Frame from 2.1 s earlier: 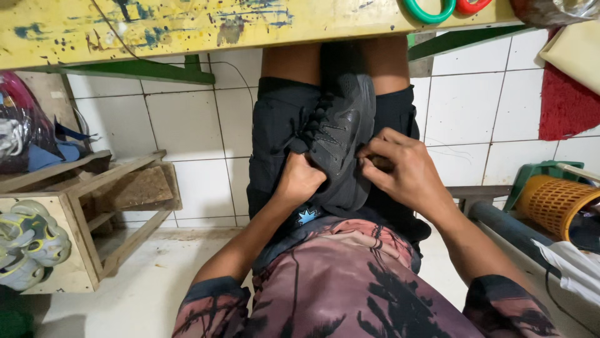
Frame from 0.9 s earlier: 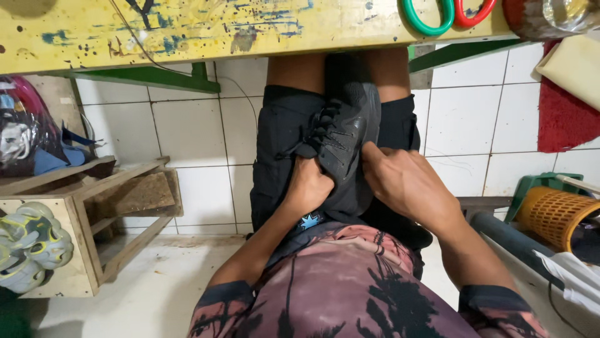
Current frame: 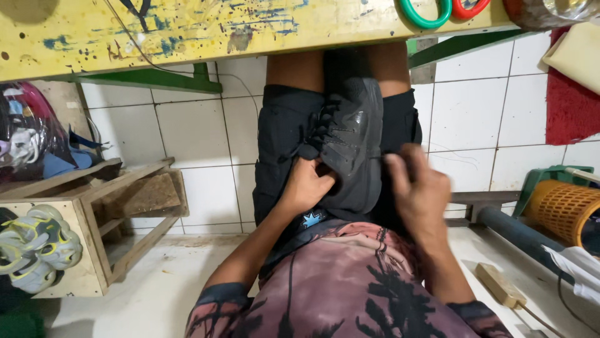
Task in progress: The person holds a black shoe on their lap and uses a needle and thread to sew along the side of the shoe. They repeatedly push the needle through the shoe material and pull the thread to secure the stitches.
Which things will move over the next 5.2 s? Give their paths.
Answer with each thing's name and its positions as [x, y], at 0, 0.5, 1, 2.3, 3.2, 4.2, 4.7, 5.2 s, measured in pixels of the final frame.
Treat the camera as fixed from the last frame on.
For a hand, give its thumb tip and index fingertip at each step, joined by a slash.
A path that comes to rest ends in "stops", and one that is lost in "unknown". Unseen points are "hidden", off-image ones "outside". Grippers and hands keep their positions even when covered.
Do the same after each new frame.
stitching awl needle: [382, 157] [380, 165] [396, 171] hidden hidden hidden hidden hidden
left hand: [337, 170]/[342, 150] [334, 166]/[333, 143] [331, 162]/[329, 133] [327, 153]/[336, 146] [322, 156]/[320, 138] [337, 159]/[350, 138] [335, 160]/[347, 136] [333, 163]/[346, 137]
right hand: [390, 159]/[400, 153] [386, 165]/[381, 171] [401, 180]/[403, 129] [549, 203]/[566, 208] [361, 190]/[385, 189] [359, 185]/[369, 171] [360, 186]/[365, 166] [427, 155]/[421, 134]

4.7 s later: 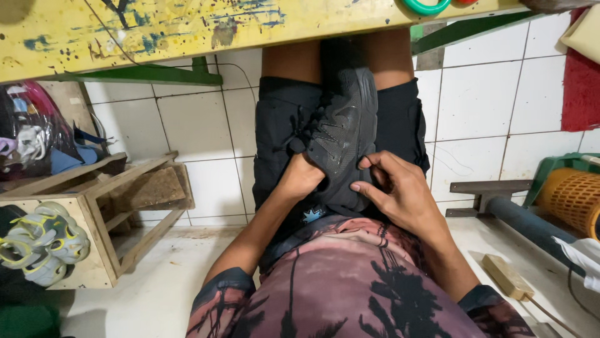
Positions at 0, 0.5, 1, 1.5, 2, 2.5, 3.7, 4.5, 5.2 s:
left hand: [331, 158]/[344, 133] [330, 161]/[343, 135] [329, 162]/[341, 134] [329, 163]/[339, 133] [331, 166]/[340, 133] [331, 167]/[339, 132] [328, 161]/[335, 144] [334, 164]/[343, 156] [338, 163]/[337, 144]
right hand: [356, 186]/[361, 166] [426, 154]/[420, 131] [374, 173]/[365, 165] [377, 171]/[366, 164] [372, 170]/[372, 173] [359, 164]/[366, 168] [371, 169]/[373, 163] [367, 162]/[371, 155] [386, 168]/[381, 174]

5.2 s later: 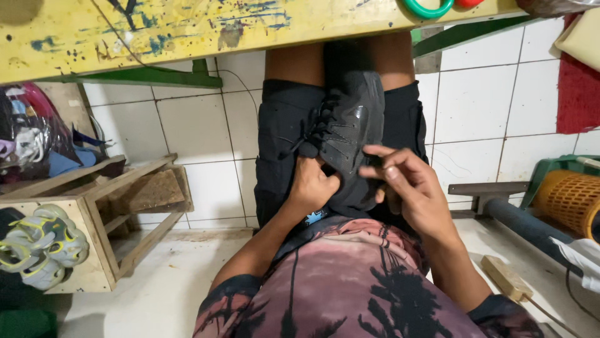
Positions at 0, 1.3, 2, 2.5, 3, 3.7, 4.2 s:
black sewing thread: [371, 159] [377, 155] [401, 156] [310, 168] hidden hidden hidden
left hand: [341, 163]/[340, 144] [333, 150]/[337, 137] [331, 153]/[340, 145] [284, 166]/[288, 174] [333, 173]/[341, 160] [339, 163]/[344, 143] [334, 164]/[340, 142]
right hand: [390, 167]/[384, 173] [386, 167]/[384, 176] [521, 156]/[530, 138] [360, 188]/[388, 187] [359, 188]/[372, 152] [355, 189]/[361, 173] [431, 145]/[448, 141]

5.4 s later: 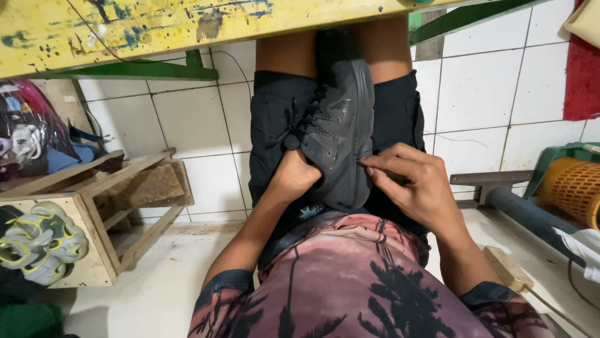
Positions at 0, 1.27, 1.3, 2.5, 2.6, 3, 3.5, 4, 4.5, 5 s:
stitching awl needle: [368, 164] [364, 166] [363, 165] hidden hidden hidden hidden hidden [415, 153] [378, 170]
black sewing thread: hidden hidden hidden hidden hidden hidden hidden hidden [391, 153] [373, 162]
left hand: [327, 159]/[335, 136] [329, 163]/[337, 140] [330, 163]/[338, 139] [327, 165]/[336, 150] [326, 165]/[333, 164] [307, 155]/[311, 154] [327, 164]/[336, 151] [334, 166]/[340, 163] [338, 166]/[343, 151] [328, 167]/[333, 152]
right hand: [368, 168]/[359, 163] [352, 163]/[357, 161] [351, 162]/[356, 161] [370, 173]/[369, 164] [369, 175]/[368, 164] [371, 169]/[370, 164] [368, 168]/[370, 165] [369, 168]/[369, 165] [415, 157]/[422, 146] [387, 161]/[381, 164]

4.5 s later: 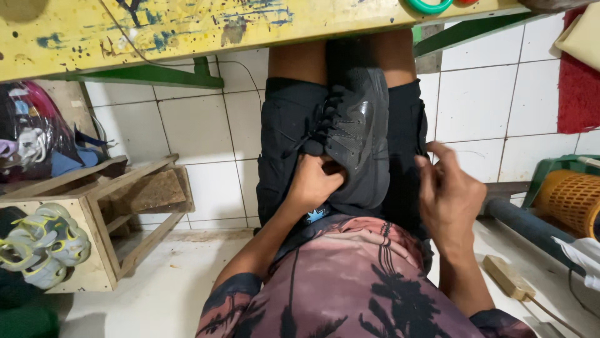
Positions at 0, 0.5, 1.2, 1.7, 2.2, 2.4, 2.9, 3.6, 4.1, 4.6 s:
stitching awl needle: [422, 155] [386, 171] hidden hidden hidden hidden hidden hidden hidden hidden
black sewing thread: [398, 155] [381, 163] hidden hidden hidden hidden [374, 158] [393, 156] hidden hidden
left hand: [346, 168]/[351, 154] [335, 170]/[340, 156] [337, 159]/[342, 146] [338, 154]/[342, 161] [341, 145]/[347, 149] [342, 146]/[349, 148] [334, 147]/[343, 144] [322, 148]/[326, 139] [335, 149]/[338, 132] [340, 158]/[347, 141]
right hand: [422, 159]/[428, 149] [396, 162]/[390, 165] [383, 155]/[375, 152] [379, 148]/[377, 145] [374, 148]/[371, 143] [371, 147]/[369, 141] [405, 195]/[412, 204] [480, 161]/[486, 134] [362, 189]/[381, 188] [362, 183]/[374, 165]

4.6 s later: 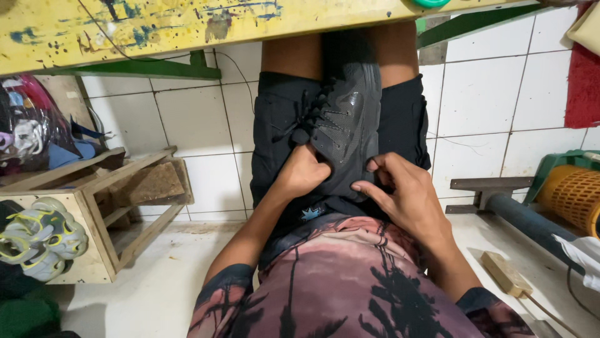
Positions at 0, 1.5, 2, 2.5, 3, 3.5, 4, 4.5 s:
left hand: [336, 158]/[343, 140] [241, 146]/[233, 148] [355, 182]/[350, 168] [354, 180]/[352, 162] [353, 177]/[349, 168] [344, 176]/[336, 171] [320, 165]/[319, 172] [323, 163]/[327, 164]
right hand: [356, 186]/[369, 168] [370, 168]/[364, 161] [373, 167]/[367, 162] [373, 167]/[365, 161] [372, 166]/[363, 161] [355, 161]/[358, 160] [365, 171]/[369, 166] [367, 170]/[368, 163]

